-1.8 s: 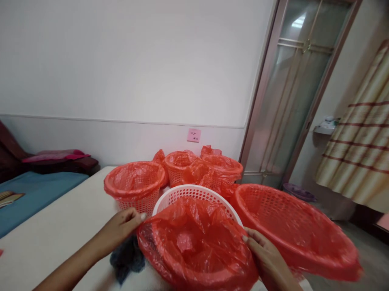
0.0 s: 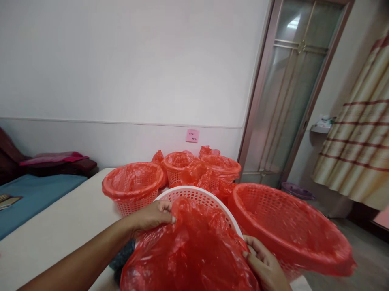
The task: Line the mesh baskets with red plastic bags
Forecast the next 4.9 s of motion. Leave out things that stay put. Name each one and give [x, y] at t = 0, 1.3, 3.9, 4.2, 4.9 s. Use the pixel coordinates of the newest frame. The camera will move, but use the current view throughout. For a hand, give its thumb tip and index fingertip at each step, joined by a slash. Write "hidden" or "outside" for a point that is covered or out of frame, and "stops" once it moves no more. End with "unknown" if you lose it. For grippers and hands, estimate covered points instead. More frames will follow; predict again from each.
red plastic bag: [190, 249] [181, 249] [176, 227] [177, 231] [181, 232]
white mesh basket: [194, 239] [190, 241] [180, 231] [178, 234] [179, 236]
left hand: [176, 222]/[175, 218] [148, 212]/[151, 210] [145, 229]/[141, 214] [136, 236]/[134, 220] [136, 232]/[136, 218]

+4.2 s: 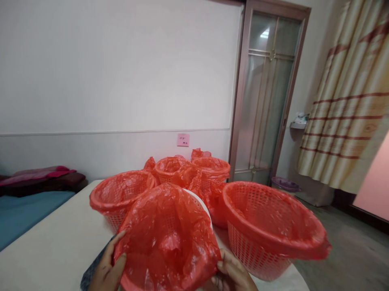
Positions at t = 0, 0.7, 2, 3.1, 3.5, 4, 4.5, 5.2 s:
red plastic bag: [168, 238] [171, 238] [173, 236] [174, 237] [173, 236] [174, 237] stops
white mesh basket: [169, 241] [170, 243] [171, 239] [174, 239] [172, 240] [174, 240] [177, 240] [177, 239]
left hand: [126, 248]/[124, 232] [126, 245]/[127, 230] [125, 247]/[125, 232] [125, 249]/[126, 233] [124, 250]/[125, 234] [132, 247]/[130, 231] [131, 221]/[130, 214] [174, 200]/[172, 201]
right hand: [215, 261]/[215, 262] [221, 231]/[215, 220] [225, 226]/[221, 220] [216, 210]/[217, 221] [217, 207]/[218, 207] [206, 214]/[205, 217] [210, 208]/[209, 208] [211, 213]/[210, 209]

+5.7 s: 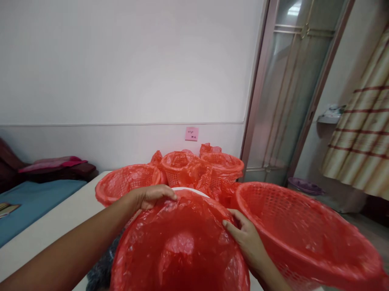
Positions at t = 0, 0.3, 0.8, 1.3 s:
left hand: [176, 199]/[177, 204] [175, 195]/[175, 203] [177, 183]/[174, 183] [177, 186]/[173, 191]

